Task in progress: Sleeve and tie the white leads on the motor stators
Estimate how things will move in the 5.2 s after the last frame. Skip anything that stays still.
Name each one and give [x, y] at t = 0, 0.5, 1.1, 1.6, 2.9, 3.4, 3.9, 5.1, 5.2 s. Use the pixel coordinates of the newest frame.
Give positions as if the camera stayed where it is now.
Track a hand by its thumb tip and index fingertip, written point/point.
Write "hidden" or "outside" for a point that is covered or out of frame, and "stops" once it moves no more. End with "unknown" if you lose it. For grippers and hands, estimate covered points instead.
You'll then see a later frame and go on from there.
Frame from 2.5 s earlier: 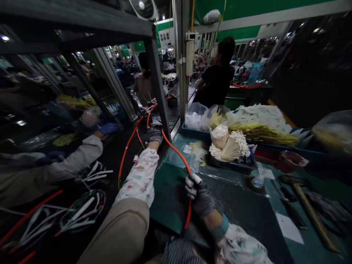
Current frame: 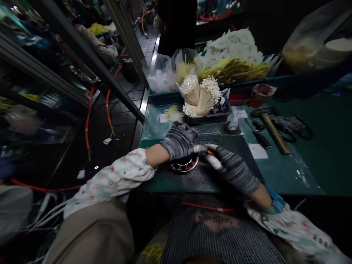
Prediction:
motor stator with white sleeves and orange cable: [184, 158] [182, 156] [193, 157] [180, 152] [183, 154] [178, 153] [179, 152] [193, 168] [193, 167]
curved green circuit board: hidden hidden hidden [225, 147] [209, 141] [183, 157] hidden hidden hidden
left hand: [203, 147]/[194, 134] [203, 133]/[201, 128] [209, 163]/[210, 149] [202, 164]/[205, 151] [182, 167]/[186, 166] [182, 174]/[187, 169] [180, 167]/[182, 139] [199, 185]/[196, 157] [198, 184]/[196, 157]
right hand: [206, 154]/[201, 144] [198, 149]/[195, 148] [214, 177]/[203, 175] [212, 147]/[214, 146] [209, 145]/[204, 143] [185, 160]/[178, 154] [177, 166]/[174, 160] [203, 170]/[206, 148] [202, 171]/[205, 148]

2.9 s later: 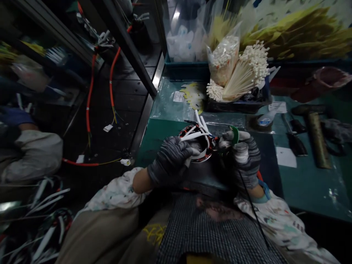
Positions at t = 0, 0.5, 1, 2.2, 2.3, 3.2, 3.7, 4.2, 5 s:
motor stator with white sleeves and orange cable: [196, 144] [190, 142] [192, 141] [205, 162] [205, 162] [204, 159] [206, 158] [208, 158] [216, 154]
curved green circuit board: [234, 136] [194, 147] hidden hidden hidden hidden hidden hidden hidden
left hand: [191, 157]/[195, 156] [189, 163]/[196, 160] [190, 158]/[197, 126] [208, 181]/[214, 152] [207, 180]/[213, 152] [206, 179]/[218, 154] [211, 184]/[207, 149] [214, 177]/[202, 149] [213, 171]/[220, 147]
right hand: [235, 141]/[225, 136] [197, 151]/[190, 142] [186, 155]/[184, 147] [214, 165]/[225, 143] [213, 166]/[224, 142] [213, 170]/[227, 145] [210, 175]/[210, 162] [224, 171]/[228, 148] unknown

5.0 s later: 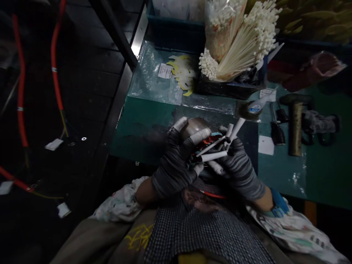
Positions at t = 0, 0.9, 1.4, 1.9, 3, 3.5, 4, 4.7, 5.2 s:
motor stator with white sleeves and orange cable: [202, 142] [200, 141] [202, 140] hidden [193, 144] [192, 144] [193, 142] [203, 143] [201, 140]
curved green circuit board: hidden hidden hidden hidden [203, 165] [203, 163] [202, 161] [195, 163] [191, 160]
black-handled screwdriver: [277, 132] [277, 132] [277, 132] [277, 126] [224, 175] [221, 175] [291, 146] [284, 131] [284, 131]

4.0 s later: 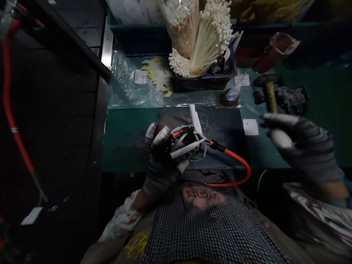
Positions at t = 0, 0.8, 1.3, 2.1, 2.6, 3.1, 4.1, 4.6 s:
motor stator with white sleeves and orange cable: [180, 140] [190, 139] [189, 137] [171, 124] [170, 122] [168, 122] [174, 123] [174, 124]
curved green circuit board: [193, 157] [187, 160] [183, 158] [180, 135] [177, 134] [177, 135] [181, 132] [183, 133]
black-handled screwdriver: [269, 122] [261, 111] [261, 111] [261, 111] [261, 111] [261, 111] hidden hidden
left hand: [184, 157]/[167, 130] [192, 155]/[185, 127] [190, 155]/[184, 124] [176, 139]/[176, 134] [165, 144]/[173, 137] [178, 135]/[175, 138] [183, 140]/[176, 135] [182, 141]/[176, 134]
right hand: [270, 129]/[259, 115] [199, 150]/[212, 113] [196, 154]/[186, 140] [181, 140]/[173, 131] [185, 134]/[182, 129] [183, 135]/[172, 125] unknown

